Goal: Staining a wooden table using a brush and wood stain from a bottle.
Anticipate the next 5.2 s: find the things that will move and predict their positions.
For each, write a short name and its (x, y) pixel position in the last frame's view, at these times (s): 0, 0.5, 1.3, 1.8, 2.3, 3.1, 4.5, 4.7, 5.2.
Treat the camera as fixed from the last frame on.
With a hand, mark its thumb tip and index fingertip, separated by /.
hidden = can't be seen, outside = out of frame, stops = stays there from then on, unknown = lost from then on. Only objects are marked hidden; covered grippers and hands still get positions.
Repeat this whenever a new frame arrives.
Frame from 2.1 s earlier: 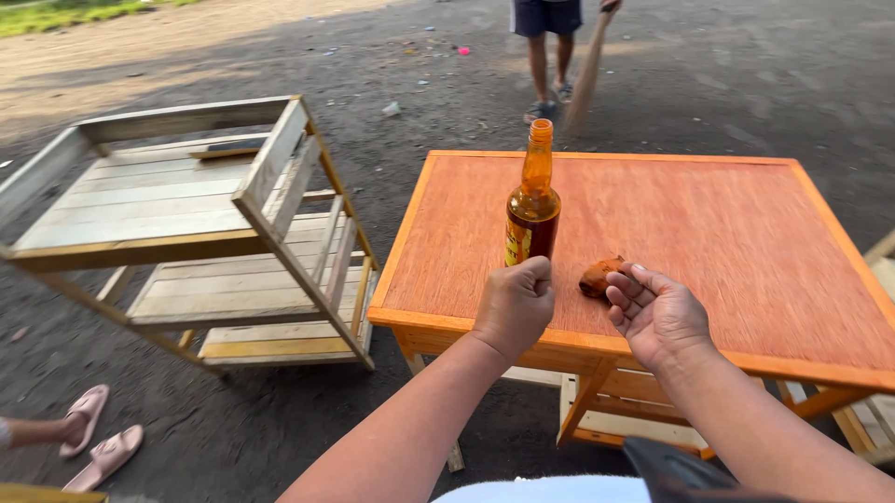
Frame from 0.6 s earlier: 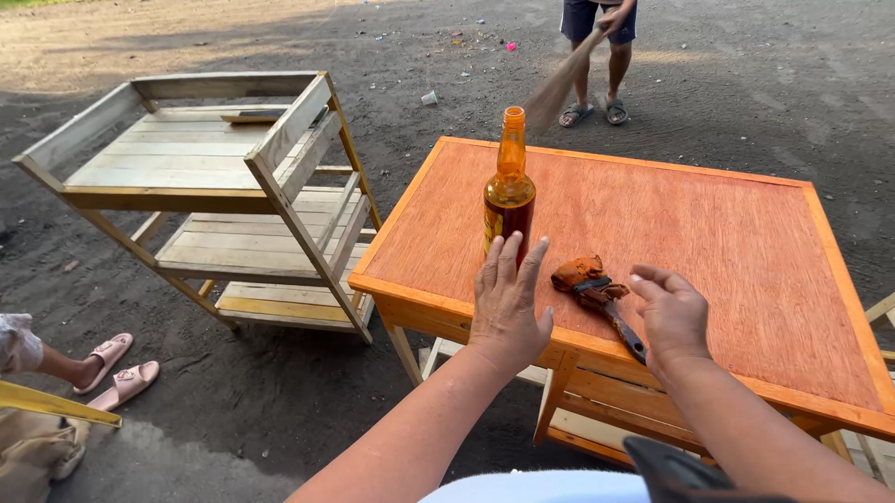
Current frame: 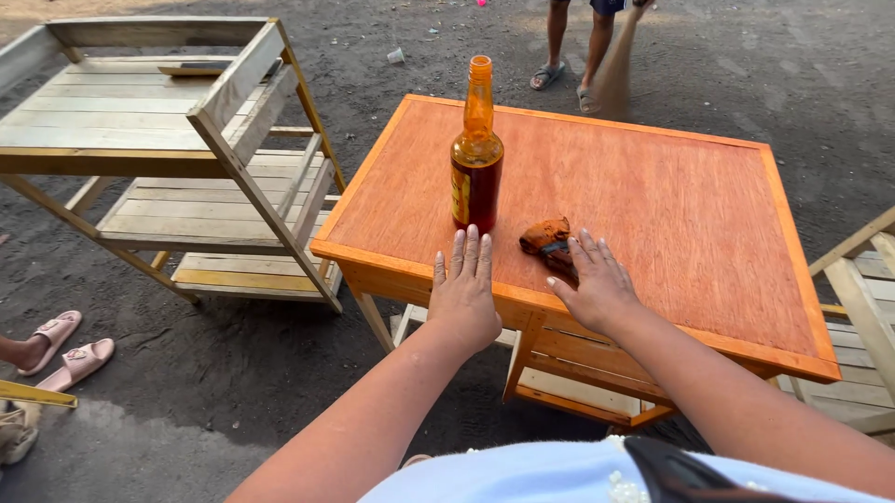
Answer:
amber glass bottle of wood stain: (477, 158) (477, 158) (477, 158) (475, 150) (482, 154) (490, 142) (458, 141) (437, 139) (317, 134)
brush wrapped in an orange-stained rag: (557, 250) (557, 250) (557, 250) (557, 250) (552, 240) (562, 235) (668, 276) (477, 242) (482, 253)
left hand: (484, 305)/(485, 233) (499, 299)/(497, 231) (486, 178)/(432, 117) (490, 171)/(435, 131) (490, 177)/(443, 139) (490, 176)/(443, 138) (496, 191)/(456, 144) (489, 198)/(456, 149) (407, 201)/(389, 151)
right hand: (551, 281)/(577, 233) (559, 299)/(579, 256) (568, 310)/(578, 266) (570, 313)/(577, 267) (569, 308)/(578, 275) (585, 297)/(592, 283) (679, 297)/(682, 290) (503, 285)/(502, 277) (543, 293)/(543, 283)

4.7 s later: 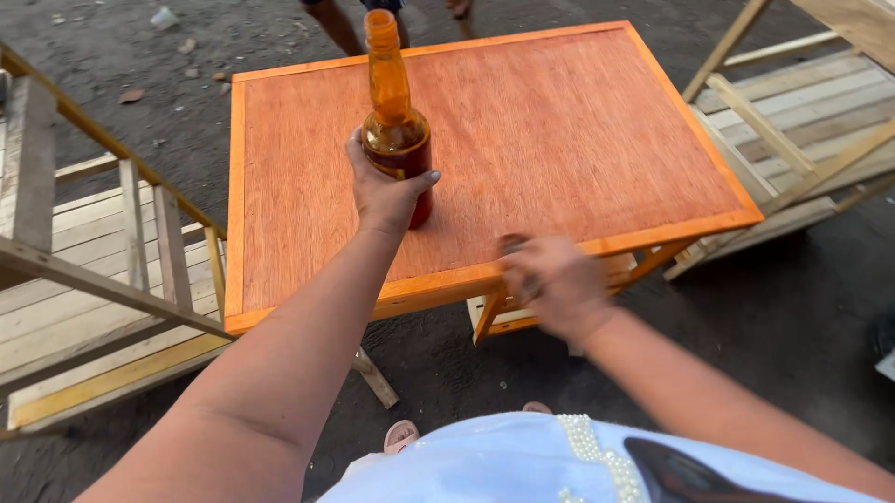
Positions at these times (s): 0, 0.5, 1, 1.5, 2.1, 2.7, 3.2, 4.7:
amber glass bottle of wood stain: (396, 136) (312, 178) (196, 280) (183, 317) (202, 326) (194, 336) (218, 351) (217, 333)
brush wrapped in an orange-stained rag: (520, 261) (552, 257) (371, 302) (370, 303) (351, 303) (364, 326) (234, 367) (353, 349)
left hand: (440, 175)/(371, 127) (353, 223)/(291, 164) (257, 317)/(169, 262) (248, 345)/(161, 298) (247, 376)/(187, 303) (182, 402)/(189, 307) (192, 420)/(209, 325) (198, 376)/(203, 312)
right hand: (511, 275)/(505, 265) (555, 264)/(551, 253) (377, 313)/(369, 305) (366, 320)/(363, 312) (362, 316)/(351, 308) (410, 318)/(424, 294) (309, 360)/(324, 325) (394, 338)/(395, 323)

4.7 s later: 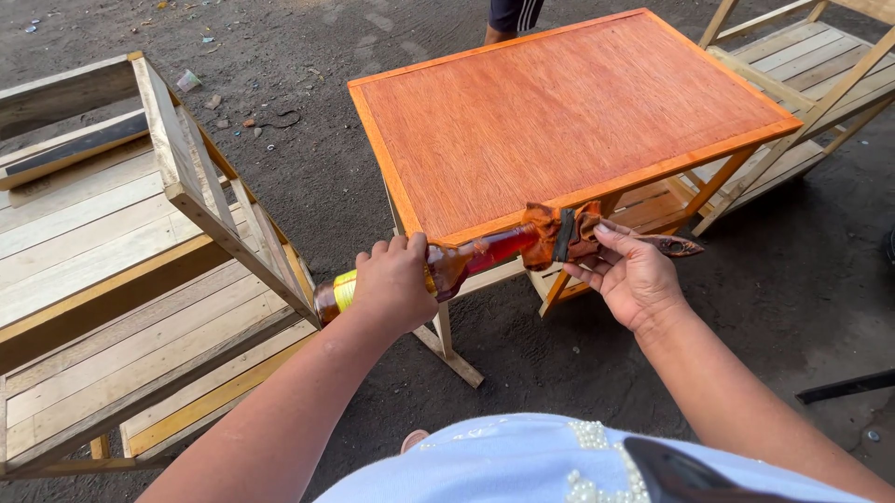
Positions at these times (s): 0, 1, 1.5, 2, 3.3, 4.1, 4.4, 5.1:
amber glass bottle of wood stain: (434, 271) (403, 270) (349, 257) (337, 265) (330, 302) (361, 264) (383, 272) (510, 340)
brush wrapped in an orange-stained rag: (585, 235) (525, 211) (472, 217) (457, 223) (458, 271) (486, 278) (496, 285) (634, 371)
left hand: (428, 307)/(419, 256) (405, 324)/(381, 250) (345, 308)/(335, 237) (331, 323)/(328, 250) (320, 359)/(324, 283) (339, 314)/(365, 247) (361, 321)/(387, 253) (493, 402)/(510, 316)
right hand: (601, 230)/(594, 223) (549, 212)/(537, 214) (494, 219)/(484, 218) (478, 226)/(466, 230) (471, 268)/(471, 264) (500, 286)/(497, 283) (510, 294)/(507, 288) (675, 396)/(650, 377)

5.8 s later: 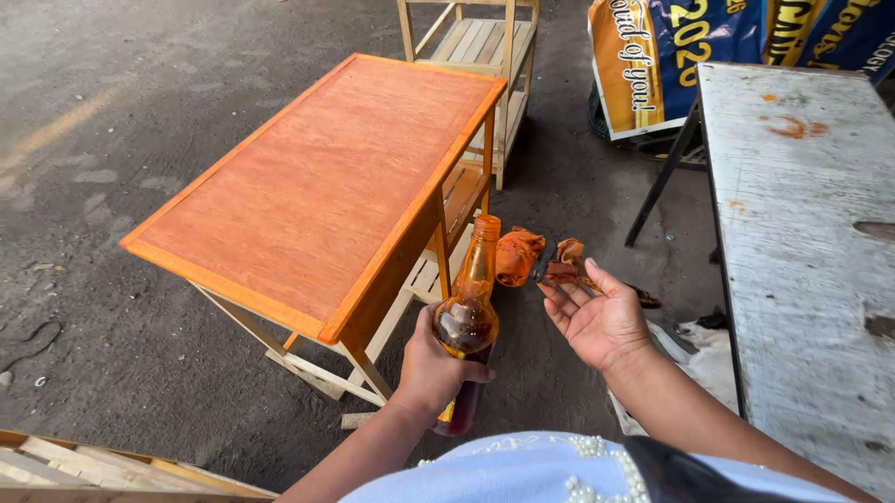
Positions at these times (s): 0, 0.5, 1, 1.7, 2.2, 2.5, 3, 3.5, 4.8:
amber glass bottle of wood stain: (466, 324) (505, 225) (592, 123) (625, 58) (574, 12) (550, 0) outside (542, 10) outside
brush wrapped in an orange-stained rag: (558, 265) (591, 185) (695, 73) (671, 27) outside outside outside outside outside
left hand: (494, 376)/(453, 306) (524, 259)/(495, 212) (604, 153)/(586, 117) (644, 72)/(613, 55) (595, 23)/(565, 14) (572, 8)/(541, 3) outside/(521, 6) (561, 9)/(535, 16) outside
right hand: (590, 262)/(565, 264) (620, 182)/(599, 186) (719, 77)/(700, 81) (688, 19)/(676, 26) outside outside outside outside outside

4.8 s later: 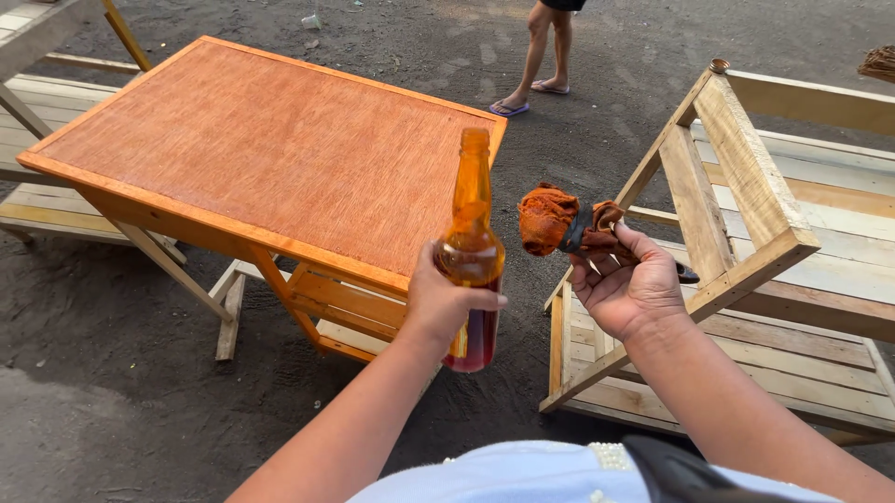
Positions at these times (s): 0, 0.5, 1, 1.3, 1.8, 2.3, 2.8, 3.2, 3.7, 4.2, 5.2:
amber glass bottle of wood stain: (470, 256) (489, 254) (534, 219) (540, 189) (511, 154) (493, 137) (495, 136) (494, 139) (495, 139) (494, 140) (494, 151)
brush wrapped in an orange-stained rag: (590, 231) (575, 223) (584, 196) (573, 187) (550, 138) (515, 127) (504, 141) (502, 110) (508, 115) (511, 144) (496, 138)
left hand: (506, 302)/(459, 242) (522, 299)/(477, 243) (575, 260)/(516, 209) (574, 222)/(525, 178) (535, 184)/(502, 149) (515, 158)/(486, 135) (515, 151)/(487, 135) (514, 155)/(488, 137) (512, 157)/(488, 136) (511, 157)/(488, 138) (509, 168)/(487, 149)
right hand: (622, 225)/(602, 230) (604, 220)/(590, 222) (607, 190)/(593, 194) (596, 183)/(583, 184) (571, 138)/(561, 140) (531, 123)/(524, 129) (514, 134)/(508, 139) (512, 102)/(505, 107) (520, 112)/(513, 116) (516, 140)/(514, 142) (509, 135)/(506, 136)

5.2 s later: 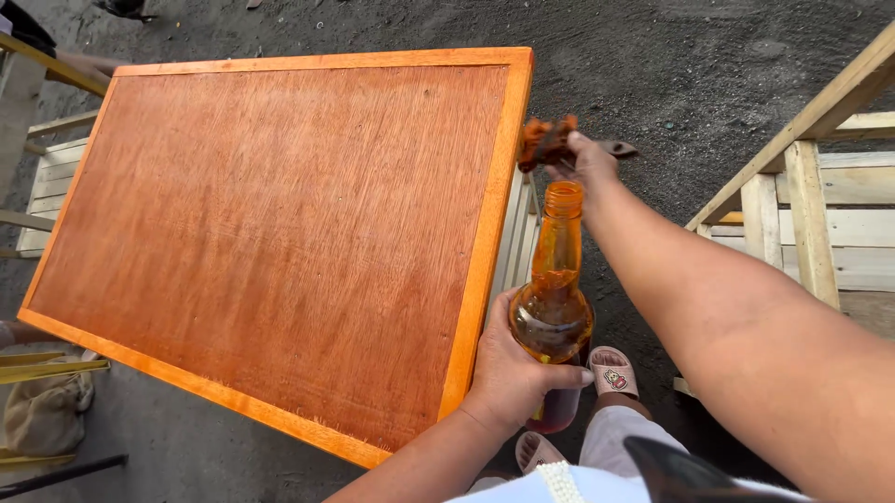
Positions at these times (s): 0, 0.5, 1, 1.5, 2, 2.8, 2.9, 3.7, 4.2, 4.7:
amber glass bottle of wood stain: (551, 314) (548, 316) (554, 331) (540, 340) (543, 358) (550, 399) (551, 415) outside outside outside
brush wrapped in an orange-stained rag: (557, 144) (530, 161) (527, 132) (524, 160) (538, 154) (540, 197) (539, 231) (594, 248) (565, 321) (546, 335)
left hand: (592, 379)/(537, 294) (589, 383)/(534, 293) (597, 394)/(539, 305) (588, 408)/(531, 317) (588, 423)/(527, 328) (597, 476)/(535, 370) (595, 486)/(535, 381) outside/(608, 488) outside outside
right hand: (580, 134)/(575, 130) (533, 212)/(523, 200) (524, 183)/(513, 176) (530, 181)/(521, 172) (527, 172)/(524, 167) (536, 216)/(532, 208) (540, 240)/(531, 238) (583, 258)/(583, 250) (566, 315)/(563, 309) (545, 344)/(544, 324)

